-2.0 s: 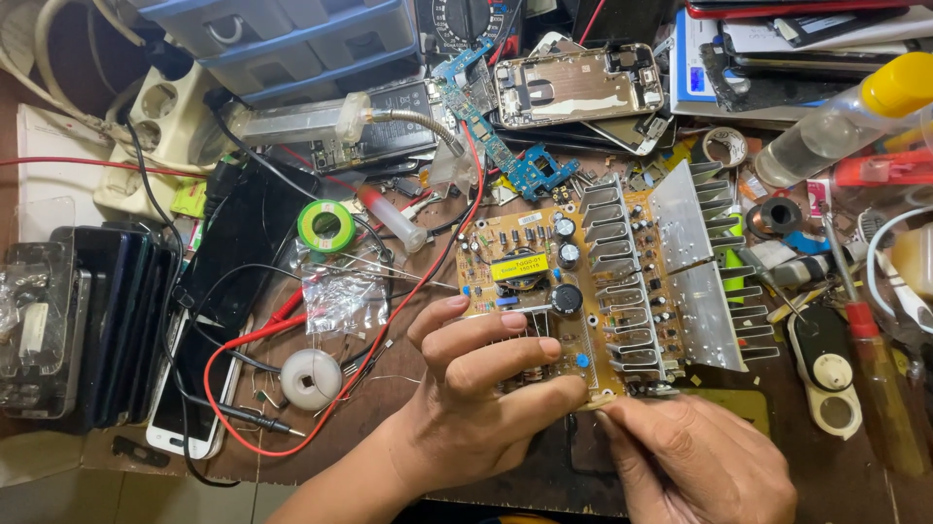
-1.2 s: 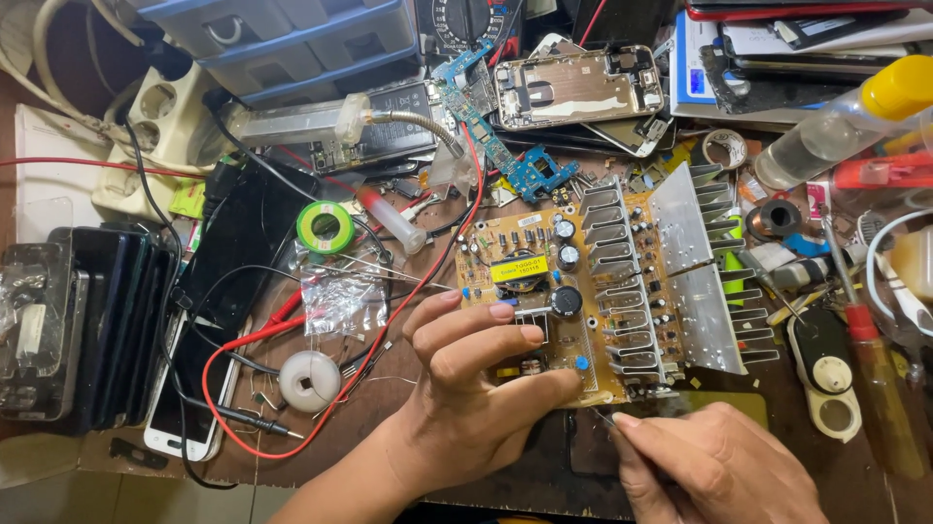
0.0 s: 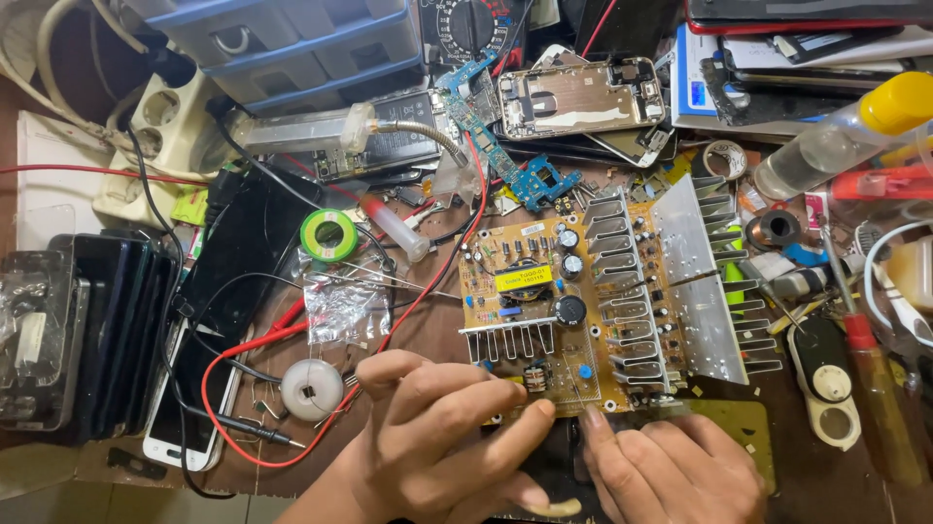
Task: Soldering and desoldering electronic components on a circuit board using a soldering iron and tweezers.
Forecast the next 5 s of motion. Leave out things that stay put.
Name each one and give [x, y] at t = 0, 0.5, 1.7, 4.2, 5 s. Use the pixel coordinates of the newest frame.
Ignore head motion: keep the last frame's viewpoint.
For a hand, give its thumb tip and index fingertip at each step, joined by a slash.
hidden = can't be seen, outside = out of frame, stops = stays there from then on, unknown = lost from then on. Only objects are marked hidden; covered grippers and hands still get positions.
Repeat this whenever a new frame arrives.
small black component with wire leads: [577, 413] [566, 407] hidden [649, 482] [640, 448]
small pliers with dark red handles: hidden hidden hidden [850, 407] [685, 474]
left hand: [536, 504]/[546, 410] [547, 512]/[548, 391] [619, 470]/[621, 459] [621, 488]/[657, 467] [624, 474]/[643, 437]
right hand: [585, 441]/[585, 411] [599, 452]/[578, 401] [626, 485]/[646, 508] [910, 414]/[869, 404] [672, 478]/[667, 450]

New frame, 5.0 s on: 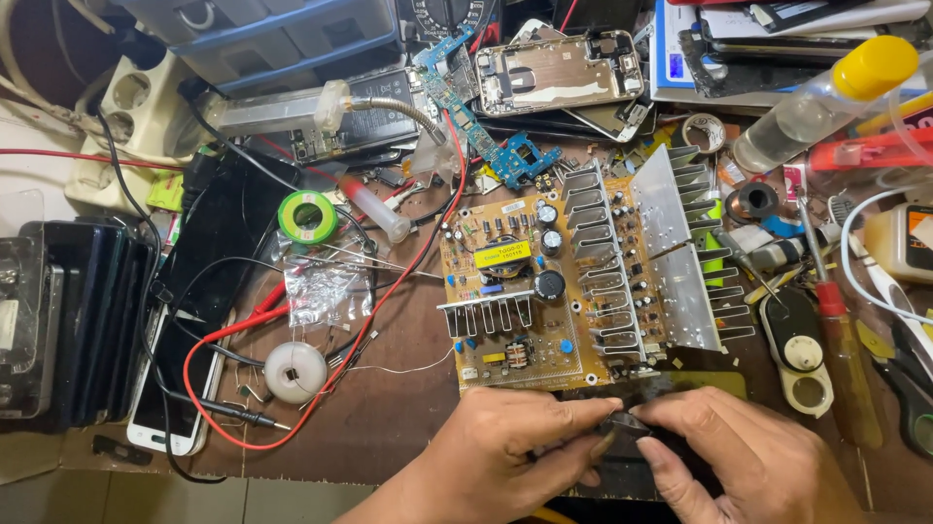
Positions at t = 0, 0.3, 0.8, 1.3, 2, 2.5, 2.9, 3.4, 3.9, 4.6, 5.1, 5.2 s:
small black component with wire leads: [618, 416] [614, 417] [611, 413] [613, 413] [625, 426] [658, 435] [649, 425] [632, 416] stops
small pliers with dark red handles: [663, 441] [662, 441] [658, 438] [657, 440] [686, 448] [690, 472] [683, 465] [675, 456] stops
left hand: [603, 442]/[620, 405] [600, 445]/[614, 403] [601, 435]/[611, 398] [601, 438]/[609, 401] [597, 477]/[596, 406] [634, 442]/[618, 439] [628, 429]/[614, 436] [611, 415]/[605, 415] [615, 418]/[605, 415] [615, 422]/[604, 423] [617, 419]/[608, 420] [612, 416]/[616, 410]
right hand: [650, 445]/[647, 419] [644, 438]/[641, 416] [637, 432]/[639, 413] [635, 433]/[639, 416] [663, 437]/[668, 414] [666, 450]/[670, 427] [663, 450]/[669, 422] [653, 437]/[661, 410] stops

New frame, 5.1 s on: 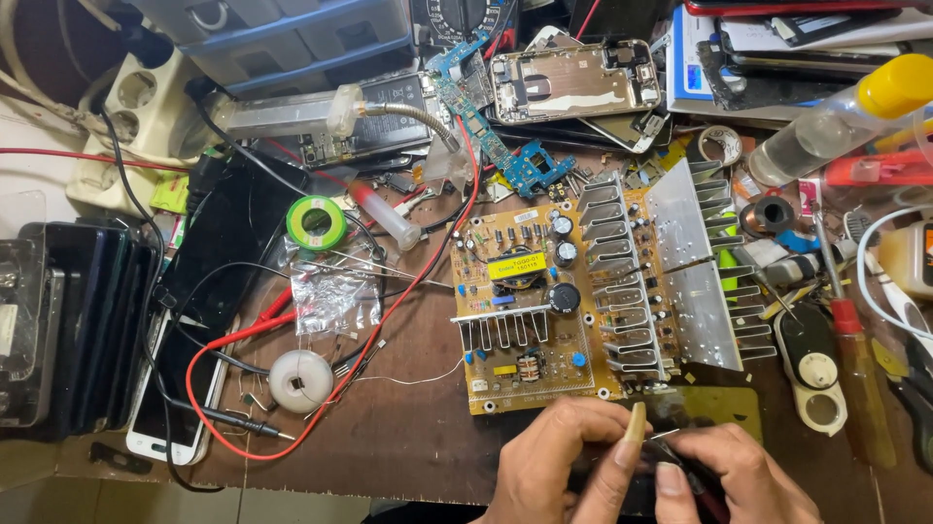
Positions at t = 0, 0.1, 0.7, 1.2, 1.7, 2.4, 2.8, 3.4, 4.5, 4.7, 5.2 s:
small black component with wire leads: [655, 437] [652, 433] [661, 437] [785, 433] [792, 428] [773, 470] hidden hidden [615, 439] [628, 435] [593, 413]
small pliers with dark red handles: [691, 475] [690, 473] [695, 476] [805, 479] [827, 469] [853, 443] hidden hidden hidden hidden hidden
left hand: [637, 440]/[626, 440] [633, 437]/[635, 430] [637, 445]/[633, 439] [754, 434]/[743, 447] [761, 428]/[745, 424] [747, 463]/[729, 458] [615, 490]/[598, 498] [555, 440]/[551, 455] [575, 458]/[567, 430] [585, 464]/[575, 434] [552, 471]/[528, 413]
right hand: [667, 457]/[671, 431] [666, 453]/[672, 431] [673, 456]/[677, 430] [762, 444]/[764, 458] [794, 432]/[820, 423] [808, 415]/[843, 396] [882, 343]/[871, 288] [864, 331]/[857, 294] [628, 441]/[628, 440] [632, 435]/[638, 446] [595, 420]/[592, 422]

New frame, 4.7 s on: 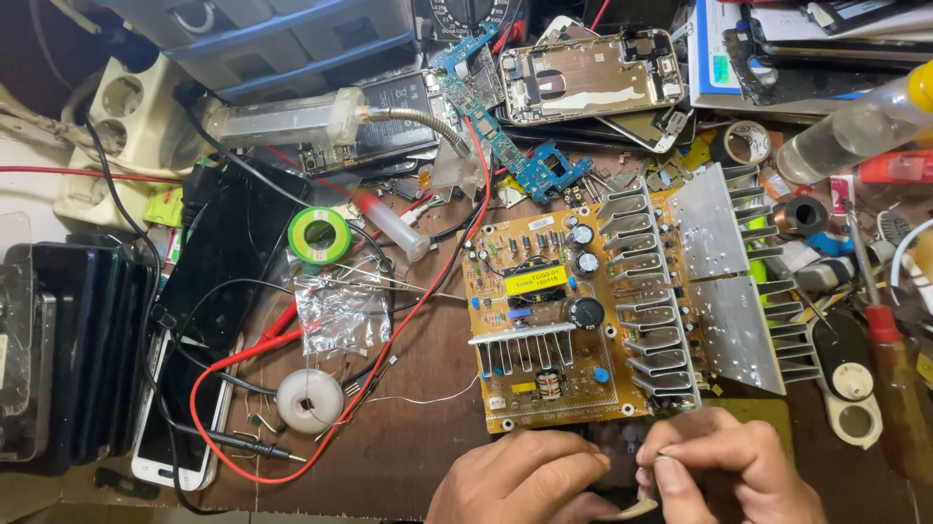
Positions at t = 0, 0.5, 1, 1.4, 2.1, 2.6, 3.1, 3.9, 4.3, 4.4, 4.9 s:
small black component with wire leads: [656, 456] [620, 435] [606, 424] [620, 426] [603, 421] [602, 426] [609, 417] hidden hidden hidden hidden
left hand: [614, 493]/[602, 462] [582, 507]/[554, 445] [569, 472]/[560, 431] [591, 485]/[573, 438] [594, 518]/[594, 411] [600, 510]/[595, 408] [572, 492]/[580, 404] [570, 490]/[594, 393] [577, 486]/[595, 388] [577, 486]/[595, 388] [581, 494]/[593, 391]
right hand: [661, 456]/[667, 467] [622, 443]/[619, 446] [625, 428]/[630, 417] [626, 417]/[640, 418] [609, 415]/[612, 421] [621, 428]/[619, 427] [619, 420]/[621, 426] [596, 404]/[592, 404] [590, 414]/[588, 399] [589, 415]/[586, 398] [589, 424]/[586, 400]

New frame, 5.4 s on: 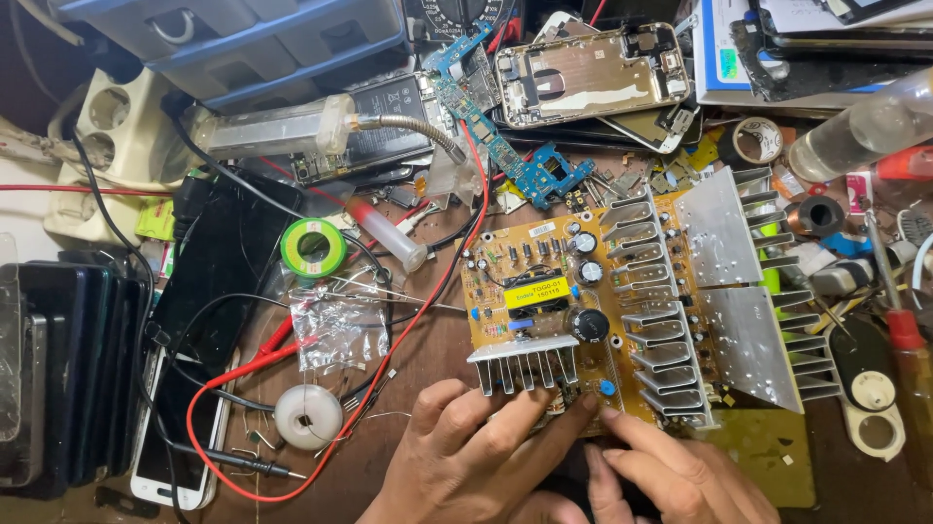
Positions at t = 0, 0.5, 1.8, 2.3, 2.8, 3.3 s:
left hand: [581, 521]/[591, 408] [580, 520]/[594, 408] [565, 432]/[577, 426] [576, 458]/[586, 416] [589, 492]/[595, 407] [581, 523]/[593, 406]
right hand: [596, 444]/[609, 433] [599, 473]/[581, 437] [583, 480]/[577, 457] [575, 477]/[580, 470] stops

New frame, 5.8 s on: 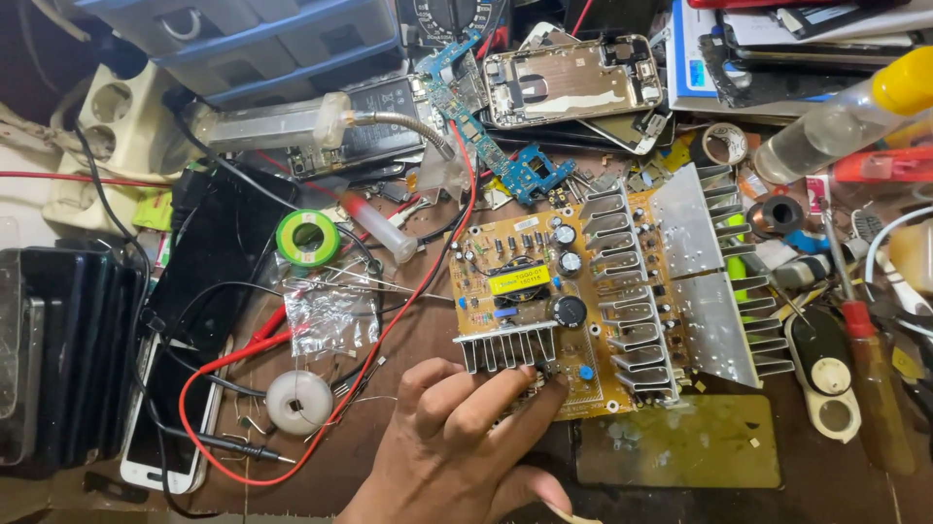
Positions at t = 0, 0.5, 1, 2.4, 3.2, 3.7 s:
left hand: [576, 510]/[568, 390] [574, 515]/[570, 394] [571, 518]/[566, 389] [553, 517]/[559, 389] [556, 510]/[560, 387] [560, 509]/[561, 384]

